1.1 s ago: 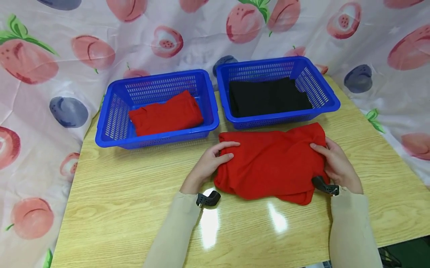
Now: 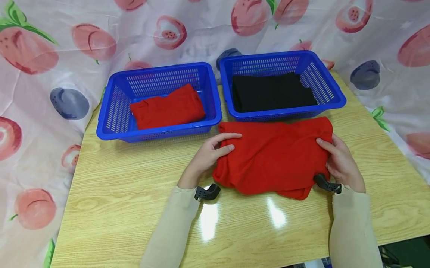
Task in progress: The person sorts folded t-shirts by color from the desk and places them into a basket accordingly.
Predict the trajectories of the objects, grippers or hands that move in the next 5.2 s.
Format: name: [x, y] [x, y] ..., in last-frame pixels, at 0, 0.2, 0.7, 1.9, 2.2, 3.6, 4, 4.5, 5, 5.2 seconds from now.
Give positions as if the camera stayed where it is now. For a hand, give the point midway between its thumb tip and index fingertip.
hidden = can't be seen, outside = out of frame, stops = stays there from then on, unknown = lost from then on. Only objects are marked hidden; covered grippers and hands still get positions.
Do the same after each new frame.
folded red t-shirt: [273, 157] [272, 156] [273, 156] [269, 152] [266, 151] [244, 135] [231, 123] [214, 116] [191, 104] [187, 103]
left hand: [238, 142] [237, 141] [238, 140] [229, 133] [227, 131] [195, 110] [177, 102] [165, 101] [140, 96] [134, 96]
right hand: [317, 137] [317, 136] [319, 135] [319, 135] [316, 134] [297, 114] [286, 100] [266, 94] [250, 87] [244, 84]

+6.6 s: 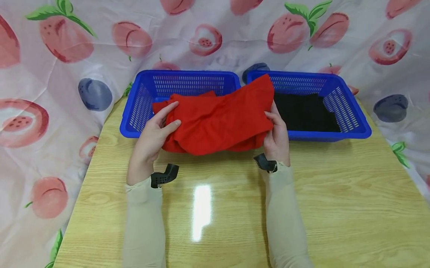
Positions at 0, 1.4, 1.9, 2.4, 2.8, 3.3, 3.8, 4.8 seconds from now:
left hand: [180, 111] [179, 117] [177, 113] [182, 107] [184, 104] [176, 99] [174, 99] [178, 108]
right hand: [269, 104] [270, 103] [269, 102] [269, 102] [268, 101] [264, 99] [258, 101] [256, 102]

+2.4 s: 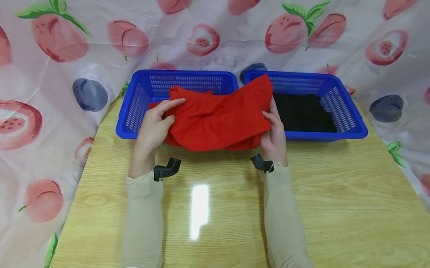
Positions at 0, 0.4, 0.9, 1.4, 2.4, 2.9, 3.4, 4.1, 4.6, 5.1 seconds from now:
folded red t-shirt: [218, 118] [217, 117] [212, 115] [210, 118] [210, 120] [197, 111] [188, 104] [184, 103] [181, 106] [182, 108]
left hand: [180, 108] [181, 104] [173, 100] [171, 100] [175, 109] [158, 98] [147, 92] [144, 90] [141, 89] [145, 89]
right hand: [267, 102] [266, 101] [262, 100] [256, 102] [254, 103] [242, 97] [234, 86] [221, 90] [218, 99] [216, 99]

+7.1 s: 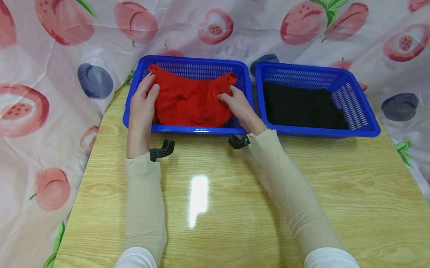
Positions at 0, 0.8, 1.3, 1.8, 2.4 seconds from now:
right hand: [221, 93] [220, 88] [228, 82] [236, 77] unknown

